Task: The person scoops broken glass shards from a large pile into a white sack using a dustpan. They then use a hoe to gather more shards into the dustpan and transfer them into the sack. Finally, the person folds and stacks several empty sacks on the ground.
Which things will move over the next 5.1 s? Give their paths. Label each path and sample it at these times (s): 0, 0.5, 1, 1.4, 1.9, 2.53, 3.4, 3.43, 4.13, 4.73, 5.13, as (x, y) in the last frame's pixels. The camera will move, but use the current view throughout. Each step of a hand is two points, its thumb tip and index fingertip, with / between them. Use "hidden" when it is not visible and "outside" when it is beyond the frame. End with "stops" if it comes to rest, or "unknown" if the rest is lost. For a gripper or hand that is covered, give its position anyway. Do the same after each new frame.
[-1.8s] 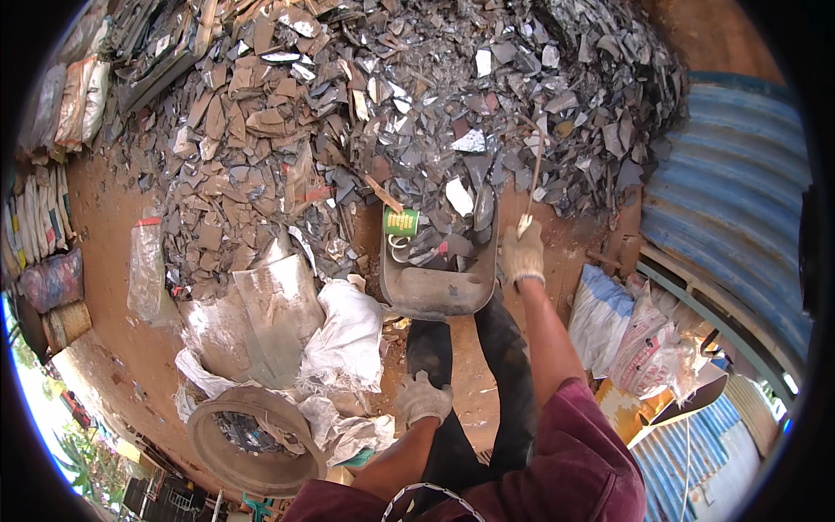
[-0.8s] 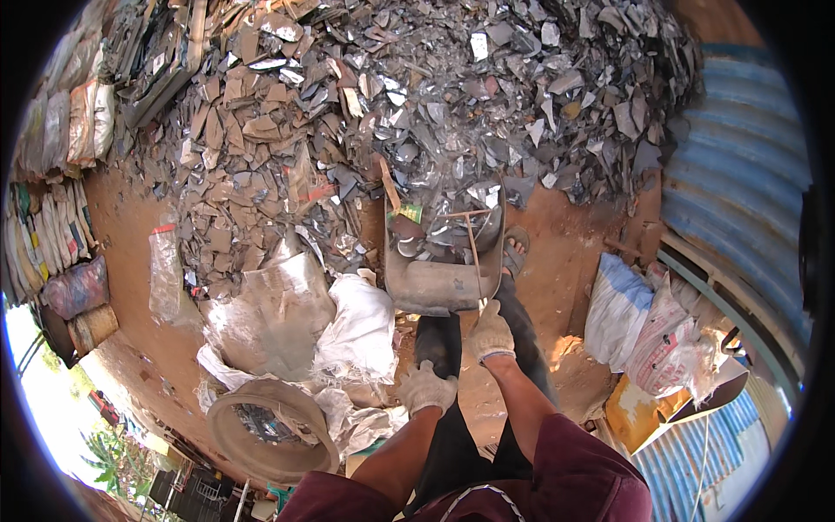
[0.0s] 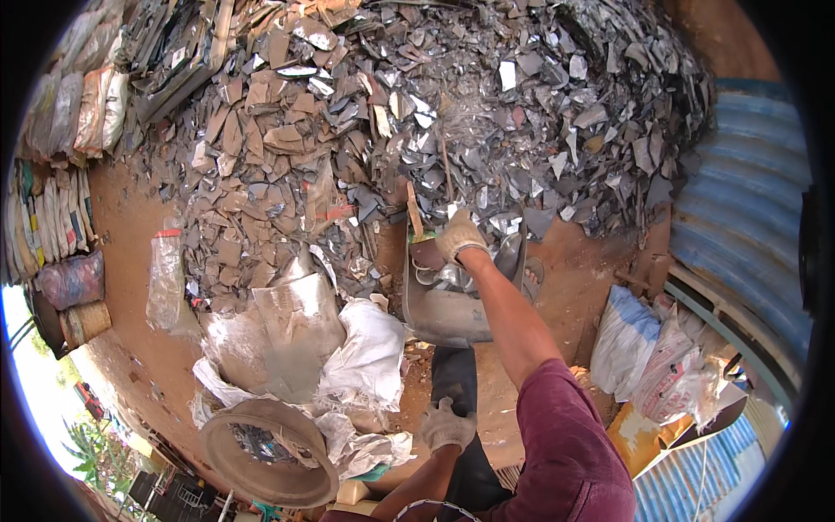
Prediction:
small metal hand hoe: (446, 172) (463, 102) (438, 148) (480, 190) (511, 106) (496, 191) (466, 98) (453, 103) (475, 219) (561, 233) (470, 194)
right hand: (448, 233)/(463, 221) (449, 154)/(468, 146) (443, 205)/(456, 185) (507, 255)/(513, 239) (518, 160)/(526, 150) (496, 252)/(506, 232) (442, 146)/(454, 134) (440, 156)/(455, 142) (489, 284)/(498, 266) (536, 288)/(548, 280) (453, 252)/(461, 247)

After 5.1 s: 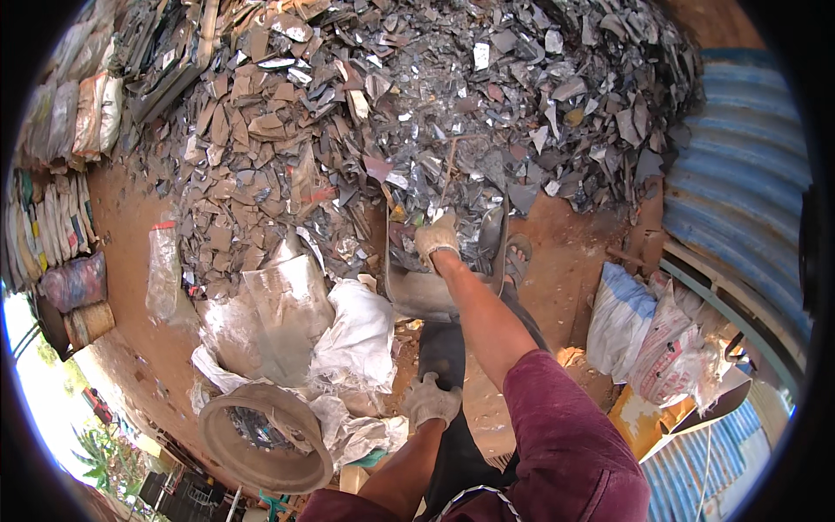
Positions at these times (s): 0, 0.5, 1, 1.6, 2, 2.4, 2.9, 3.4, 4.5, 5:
small metal hand hoe: (447, 172) (553, 162) (499, 183) (467, 275) (531, 276) (548, 267) stops
round brown basin of scrap: (265, 437) (265, 437) (265, 437) (265, 437) (265, 437) (265, 437) (265, 437) (270, 437) (314, 461) (407, 486)
left hand: (457, 391)/(433, 377) (458, 394)/(436, 381) (463, 394)/(439, 381) (457, 391)/(435, 378) (466, 394)/(444, 383) (490, 389)/(466, 379) (434, 414)/(427, 415) (326, 474)/(329, 474) (369, 495)/(368, 489) (476, 479)/(477, 472)
right hand: (432, 229)/(440, 224) (507, 207)/(516, 214) (475, 244)/(491, 229) (477, 341)/(491, 326) (521, 345)/(536, 334) (552, 303)/(563, 299) (546, 286)/(552, 279) (342, 408)/(347, 380) (328, 440)/(318, 416) (386, 477)/(380, 467)

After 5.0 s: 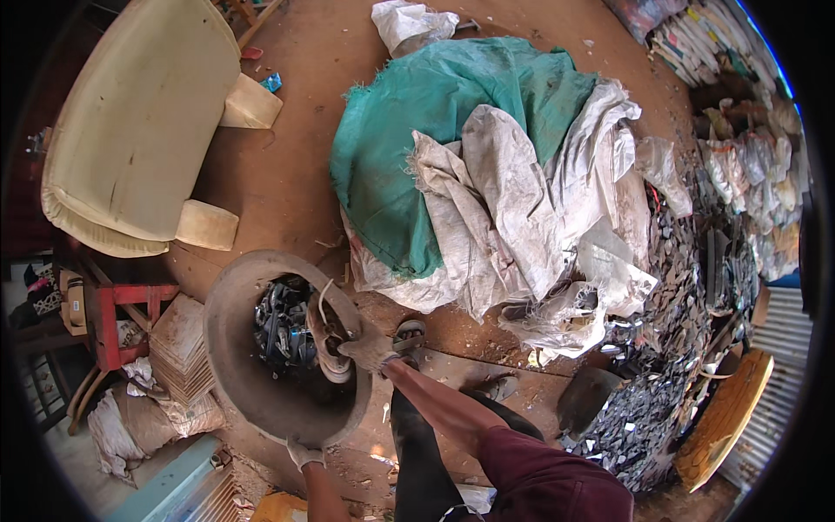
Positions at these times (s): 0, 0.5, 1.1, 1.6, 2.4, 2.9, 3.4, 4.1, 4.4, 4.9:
dirty white sack with red print: (489, 202) (489, 204) (545, 277) (627, 407) (604, 420) (668, 222) (651, 211) (637, 225) stops
bundle of green and white sacks: (457, 111) (457, 111) (457, 111) (457, 111) (457, 111) (457, 111) (457, 111) (471, 167) (477, 164) (462, 163)
left hand: (295, 430)/(298, 422) (307, 426)/(308, 426) (467, 353)/(455, 318) (561, 416)/(566, 387) (417, 395)/(403, 384) (479, 283)/(456, 270) (461, 286)/(435, 252) (392, 229)/(392, 222) (454, 285)/(435, 241) (411, 177)/(404, 168)
right hand: (345, 347)/(349, 322) (474, 271)/(491, 256) (647, 318)/(638, 306) (652, 491)/(652, 482) (664, 393)/(668, 387) (726, 249)/(728, 256) (678, 233)/(695, 228) (549, 212)/(556, 224) (493, 216)/(496, 229) (537, 261)/(538, 266)

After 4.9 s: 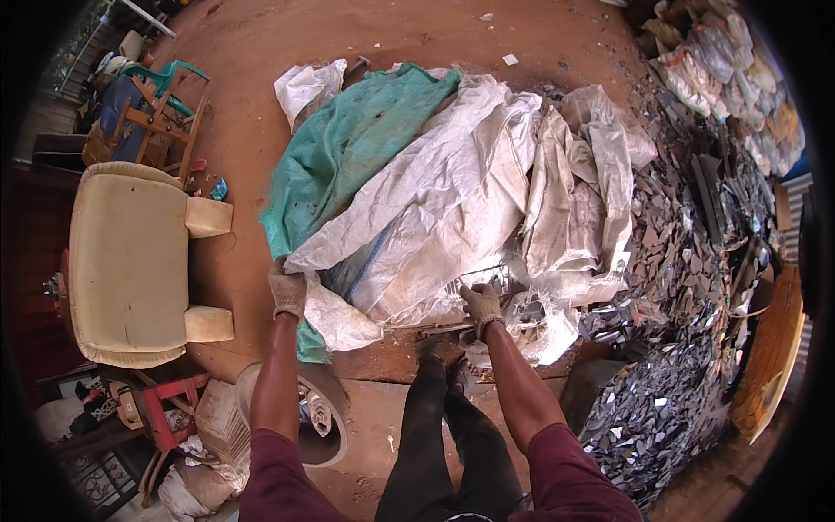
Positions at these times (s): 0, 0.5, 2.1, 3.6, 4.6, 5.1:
bundle of green and white sacks: (398, 202) (390, 204) (296, 173) (184, 304) (283, 414) (283, 414)
white sack with blue print: hidden hidden hidden (393, 203) (328, 305) (406, 309)
left hand: (302, 262)/(297, 255) (362, 281)/(335, 253) (201, 148)/(202, 135) (106, 360)/(103, 356) (355, 501)/(362, 498) (330, 500)/(346, 507)
right hand: (459, 288)/(470, 288) (403, 315)/(404, 319) (388, 307)/(388, 311) (324, 284)/(338, 285) (346, 271)/(345, 277) (476, 305)/(466, 308)

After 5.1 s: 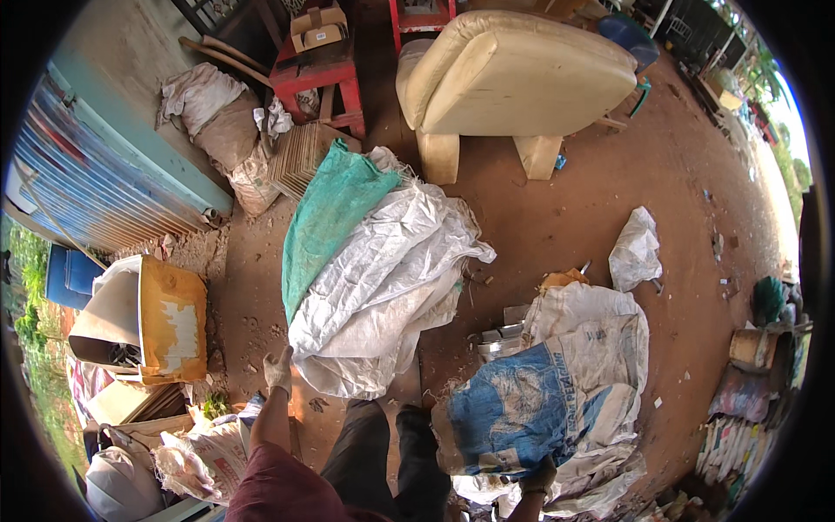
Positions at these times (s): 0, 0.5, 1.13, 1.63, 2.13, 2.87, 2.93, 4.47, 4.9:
bundle of green and white sacks: (374, 268) (382, 264) (233, 224) (240, 237) (272, 224) stops
white sack with blue print: (528, 405) (515, 431) (492, 398) (472, 396) (530, 411) (611, 489) (615, 487) (610, 393) (733, 401)
left hand: (295, 347)/(275, 352) (327, 310)/(328, 312) (136, 247)/(137, 218) (218, 331)/(204, 313) (431, 413)/(454, 411) unknown
right hand: (547, 456)/(540, 449) (491, 472)/(488, 468) (485, 442)/(483, 436) (500, 431)/(518, 434) outside/(592, 521) outside outside (622, 500)/(623, 504) unknown

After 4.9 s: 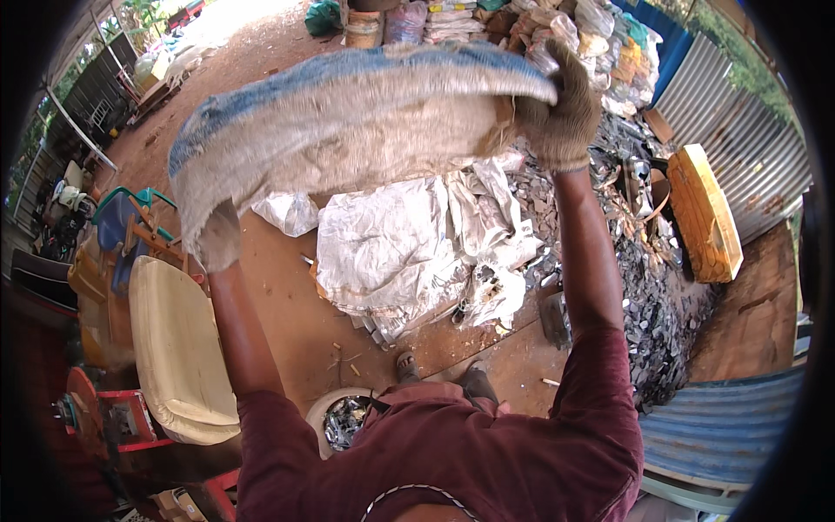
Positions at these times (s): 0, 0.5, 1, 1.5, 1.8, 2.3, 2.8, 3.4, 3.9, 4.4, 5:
dirty white sack with red print: (489, 215) (489, 215) (478, 195) (494, 189) (519, 220) (518, 270) (511, 264) (501, 264) (498, 274) (474, 219) (435, 228)
white sack with blue print: (359, 124) (380, 214) (410, 231) (417, 223) stops
left hand: (227, 176)/(216, 169) (349, 298)/(351, 294) (455, 367)/(438, 348) (459, 324)/(447, 316) (490, 275)/(474, 269) (472, 279)/(471, 281) (468, 292)/(461, 295) (453, 278)/(442, 279) (446, 302)/(435, 310) (400, 262)/(391, 267) (438, 275)/(428, 268)
right hand: (510, 89)/(544, 51) (464, 244)/(464, 234) (500, 255)/(513, 241) (531, 225)/(528, 225) (561, 274)/(555, 274) (555, 348)/(551, 349) (536, 319)/(522, 319) (523, 325)/(532, 323) (529, 333)/(539, 326) (498, 289)/(507, 283) (459, 284)/(470, 271)

